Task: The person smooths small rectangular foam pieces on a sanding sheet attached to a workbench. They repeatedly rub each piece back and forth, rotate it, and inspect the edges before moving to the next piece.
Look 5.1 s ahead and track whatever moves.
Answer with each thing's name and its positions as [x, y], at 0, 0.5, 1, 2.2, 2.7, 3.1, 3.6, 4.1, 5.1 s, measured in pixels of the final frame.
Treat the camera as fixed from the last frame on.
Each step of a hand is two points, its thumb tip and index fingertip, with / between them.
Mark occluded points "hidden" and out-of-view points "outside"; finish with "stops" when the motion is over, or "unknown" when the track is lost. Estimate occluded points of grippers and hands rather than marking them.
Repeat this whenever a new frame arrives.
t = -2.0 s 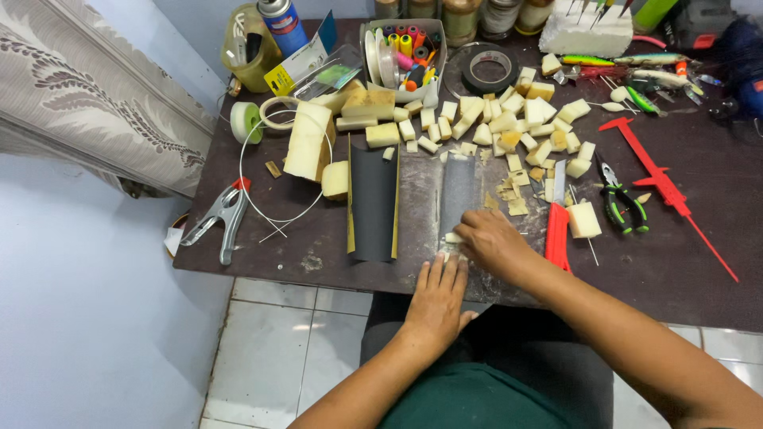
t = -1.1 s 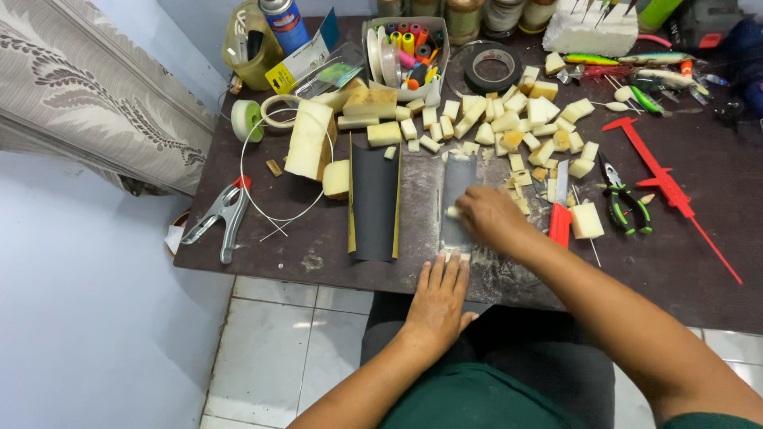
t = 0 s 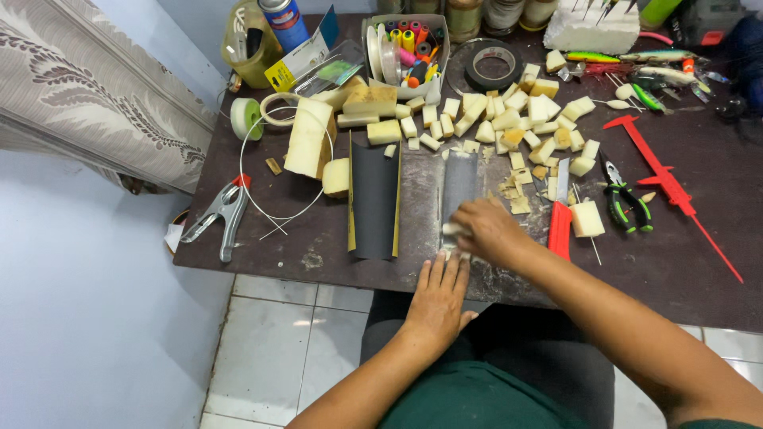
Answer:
tapered cream foam piece on a thin stick: [454, 229] [456, 170] [455, 165] [457, 179] [453, 212] [455, 178] [481, 212] [485, 214] [468, 197]
left hand: [472, 318]/[465, 264] [474, 315]/[466, 260] [475, 316]/[467, 260] [474, 316]/[466, 259] [474, 315]/[465, 259] [474, 314]/[466, 258] [478, 311]/[466, 255] [464, 211]/[473, 200] [478, 208]/[472, 185]
right hand: [460, 243]/[458, 231] [459, 188]/[460, 184] [465, 165]/[463, 164] [461, 186]/[462, 177] [455, 218]/[453, 211] [459, 179]/[458, 177] [483, 214]/[470, 210] [493, 206]/[482, 194] [473, 217]/[481, 190]

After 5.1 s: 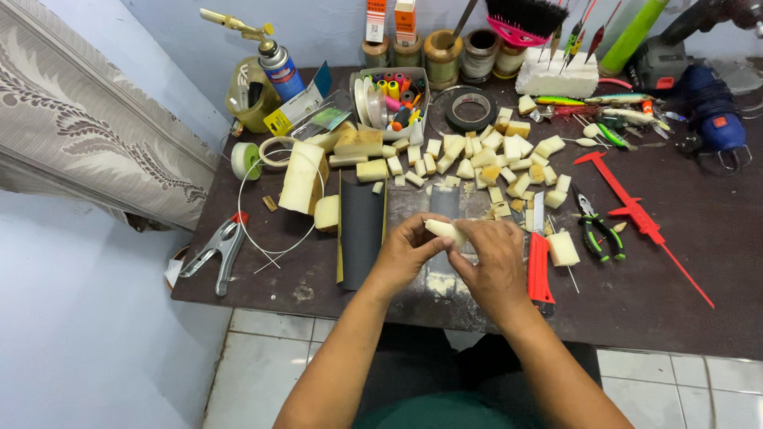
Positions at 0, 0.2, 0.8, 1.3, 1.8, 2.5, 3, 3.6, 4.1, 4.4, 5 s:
tapered cream foam piece on a thin stick: [445, 231] [444, 234] [443, 234] [445, 203] [439, 233] [441, 226] [439, 214] [443, 264] [445, 199] [441, 223] [440, 195]
left hand: [454, 242]/[449, 220] [447, 231]/[447, 222] [436, 229]/[438, 222] [469, 308]/[452, 274] [479, 324]/[452, 276] [472, 327]/[453, 278] [478, 324]/[451, 278] [477, 329]/[454, 285] [478, 334]/[458, 287] stops
right hand: [450, 250]/[455, 225] [448, 252]/[453, 230] [453, 250]/[459, 227] [455, 216]/[452, 206] [450, 238]/[449, 238] [453, 230]/[447, 226] [451, 223]/[447, 221] [452, 271]/[448, 266] [454, 209]/[447, 204] [452, 228]/[451, 226] [451, 203]/[445, 201]

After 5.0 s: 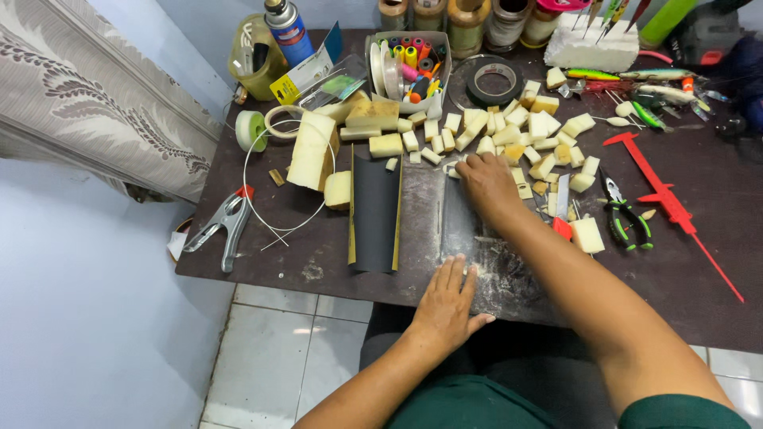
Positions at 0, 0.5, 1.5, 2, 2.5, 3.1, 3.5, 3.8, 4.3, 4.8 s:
tapered cream foam piece on a thin stick: [455, 173] [453, 247] [455, 245] [455, 173] [455, 239] [452, 203] [454, 254] [453, 199] [455, 233] [452, 206]
right hand: [467, 181]/[461, 179] [462, 252]/[462, 248] [458, 250]/[462, 246] [469, 178]/[463, 175] [462, 242]/[456, 234] [461, 210]/[458, 202] [455, 262]/[462, 257] [468, 204]/[461, 202] [458, 233]/[456, 231] [456, 210]/[455, 209]

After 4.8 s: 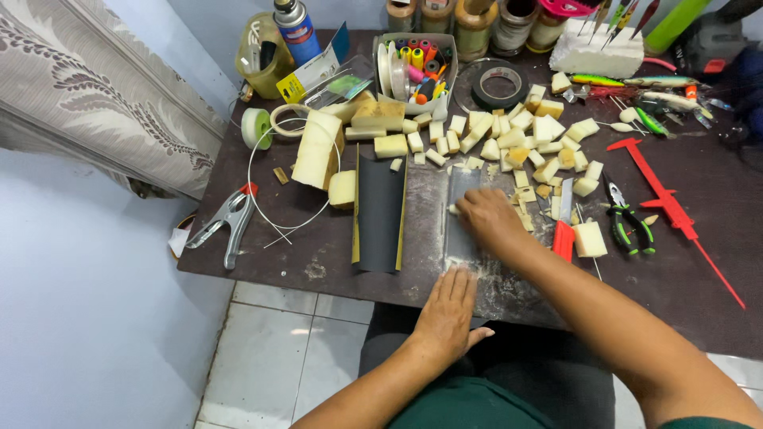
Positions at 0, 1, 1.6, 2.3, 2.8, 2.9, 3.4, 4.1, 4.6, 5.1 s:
tapered cream foam piece on a thin stick: [455, 209] [454, 213] [453, 219] [454, 170] [461, 243] [472, 229] [486, 227] [474, 235] [473, 235] [474, 244]
left hand: [492, 332]/[473, 274] [489, 332]/[472, 274] [490, 330]/[472, 272] [489, 330]/[473, 273] [491, 329]/[471, 271] [490, 327]/[473, 271] [474, 283]/[471, 266] [464, 232]/[464, 219] [458, 232]/[457, 222] [451, 232]/[455, 229]
right hand: [459, 212]/[458, 212] [460, 217]/[457, 218] [456, 223]/[457, 217] [465, 179]/[456, 172] [460, 255]/[451, 242] [474, 233]/[461, 223] [493, 216]/[480, 211] [478, 236]/[474, 227] [477, 254]/[479, 227] [479, 255]/[471, 237]

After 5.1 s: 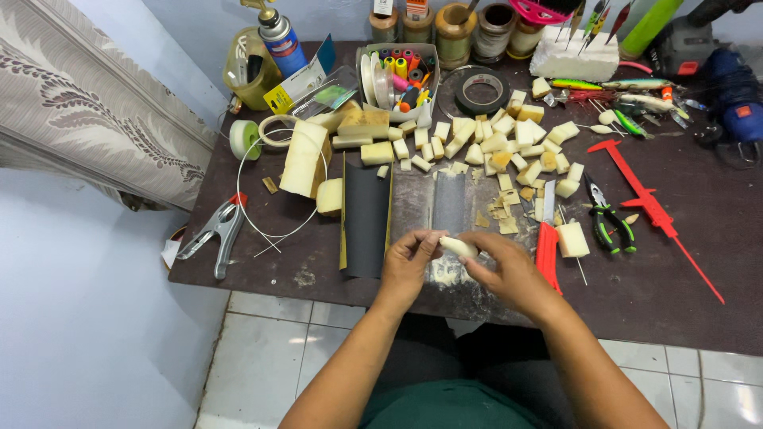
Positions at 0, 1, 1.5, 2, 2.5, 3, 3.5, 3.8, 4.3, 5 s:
tapered cream foam piece on a thin stick: [459, 248] [440, 179] [442, 251] [441, 209] [443, 190] [443, 256] [447, 181] [441, 242] [444, 226] [442, 252]
left hand: [437, 236]/[442, 234] [482, 328]/[459, 278] [484, 334]/[460, 280] stops
right hand: [464, 258]/[456, 241] [453, 195]/[445, 180] [445, 252]/[446, 254] [452, 219]/[447, 211] [455, 204]/[440, 187] [447, 258]/[449, 255] [460, 185]/[450, 178] [444, 243]/[445, 242] [447, 231]/[446, 228] [447, 253]/[447, 248]

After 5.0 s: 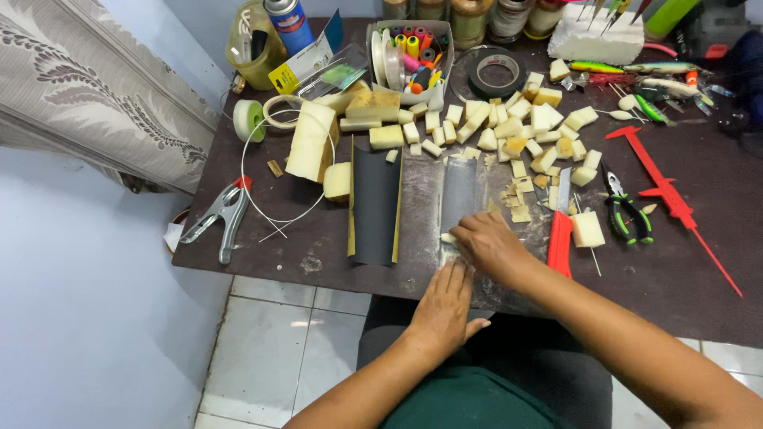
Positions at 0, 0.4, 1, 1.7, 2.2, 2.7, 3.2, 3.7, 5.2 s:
tapered cream foam piece on a thin stick: [451, 238] [455, 187] [450, 242] [449, 208] [450, 210] [448, 193] [448, 225] [449, 213] [453, 174]
right hand: [456, 240]/[455, 234] [464, 200]/[459, 189] [458, 246]/[458, 242] [457, 216]/[451, 208] [464, 212]/[454, 205] [460, 203]/[447, 191] [459, 222]/[453, 218] [454, 219]/[451, 210] [461, 184]/[458, 177]

